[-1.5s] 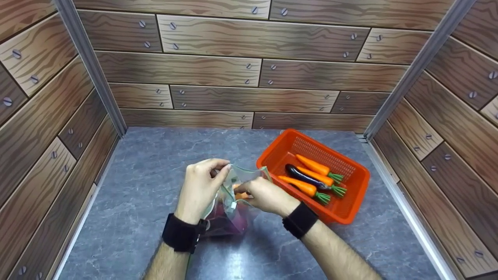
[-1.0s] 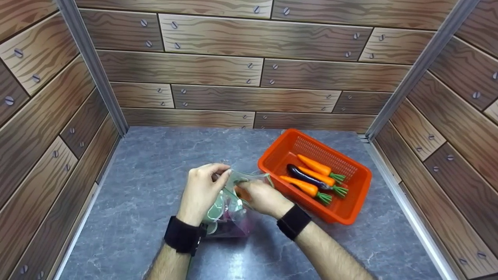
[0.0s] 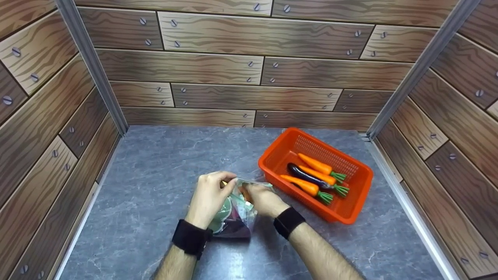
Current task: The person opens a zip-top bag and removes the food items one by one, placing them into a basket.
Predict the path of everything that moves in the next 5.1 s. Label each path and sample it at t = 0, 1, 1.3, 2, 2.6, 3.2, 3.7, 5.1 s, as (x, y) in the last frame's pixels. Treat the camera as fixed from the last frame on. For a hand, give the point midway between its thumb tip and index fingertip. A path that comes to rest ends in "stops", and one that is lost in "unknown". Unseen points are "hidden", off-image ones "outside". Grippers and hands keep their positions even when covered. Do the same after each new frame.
clear zip-top bag with green print: (233, 210) (230, 205) (228, 199) (227, 192) stops
red apple: (245, 194) (244, 182) (248, 175) (261, 163) (291, 157) (319, 164) (328, 178) (334, 201)
dark purple eggplant: (233, 229) (225, 225) (221, 219) (226, 211) stops
magenta sweet potato: (237, 217) (237, 218) (235, 214) (234, 208) stops
left hand: (245, 181) (243, 169) (237, 162) (228, 156) stops
right hand: (254, 198) (250, 186) (255, 181) (270, 166) (297, 160) (323, 166) (331, 180) (341, 203)

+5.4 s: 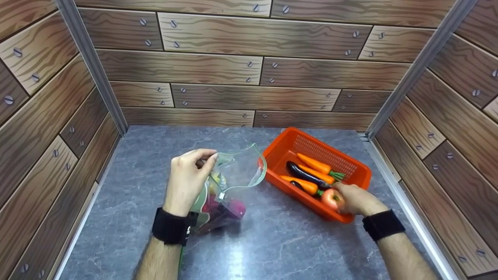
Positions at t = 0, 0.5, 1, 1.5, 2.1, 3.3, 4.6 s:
clear zip-top bag with green print: (226, 188) (227, 189) (229, 191) (233, 194) (232, 197) (234, 201) (234, 203)
dark purple eggplant: (223, 211) (224, 211) (225, 214) (225, 219) (226, 223) (230, 225) (247, 210)
left hand: (225, 157) (225, 158) (228, 160) (233, 167) (234, 171) (240, 181) (238, 183)
right hand: (341, 201) (326, 179) (308, 167) (284, 173) (267, 176) (245, 206) (255, 215)

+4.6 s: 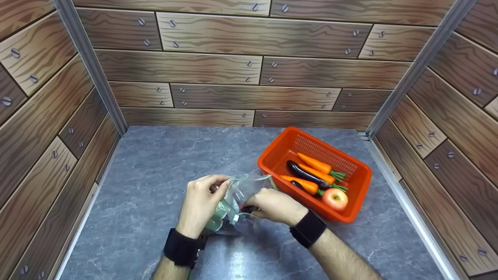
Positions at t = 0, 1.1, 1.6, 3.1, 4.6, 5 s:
dark purple eggplant: (247, 210) (260, 191) (274, 181) (302, 165) (294, 172) (294, 172)
right hand: (255, 215) (280, 191) (294, 183) (319, 168) (312, 173) (305, 168)

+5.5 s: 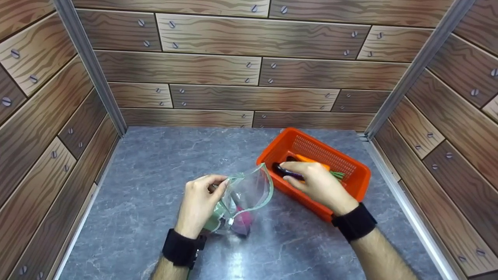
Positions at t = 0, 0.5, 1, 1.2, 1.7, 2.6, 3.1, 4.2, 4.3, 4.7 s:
magenta sweet potato: (242, 219) (243, 219) (243, 217) (243, 216) (243, 214) (243, 213) (245, 205) (258, 185) (260, 183) (264, 176)
left hand: (236, 183) (239, 186) (240, 190) (241, 192) (242, 195) (242, 197) (241, 195) (239, 188) stops
right hand: (288, 175) (268, 191) (256, 199) (252, 202) (248, 216) (249, 220) (256, 211) (274, 184) (276, 182) (283, 174)

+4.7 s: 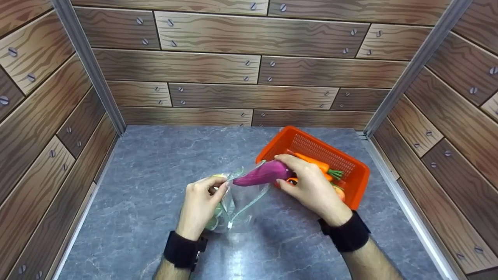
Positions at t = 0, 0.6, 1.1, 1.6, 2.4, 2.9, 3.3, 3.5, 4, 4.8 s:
magenta sweet potato: (264, 174) (276, 165) hidden hidden (315, 143) (311, 147) (311, 151) (313, 154) (310, 158) (306, 162)
left hand: (236, 184) (234, 181) (230, 177) stops
right hand: (282, 172) (297, 162) (315, 153) (329, 143) (330, 142) (327, 146) (325, 149) (325, 152) (330, 157) (330, 166)

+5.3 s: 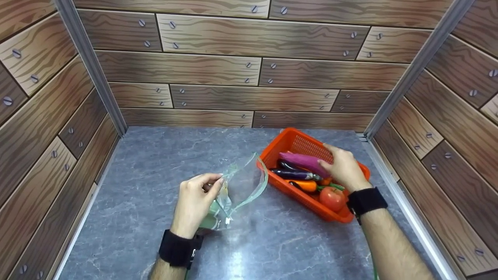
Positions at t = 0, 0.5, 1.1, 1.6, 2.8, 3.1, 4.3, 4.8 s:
clear zip-top bag with green print: (232, 196) (233, 196) (233, 196) (233, 197) (229, 200) (227, 201) (218, 201) (218, 201)
right hand: (325, 156) (314, 152) (292, 160) (273, 174) (245, 196) (241, 200) unknown

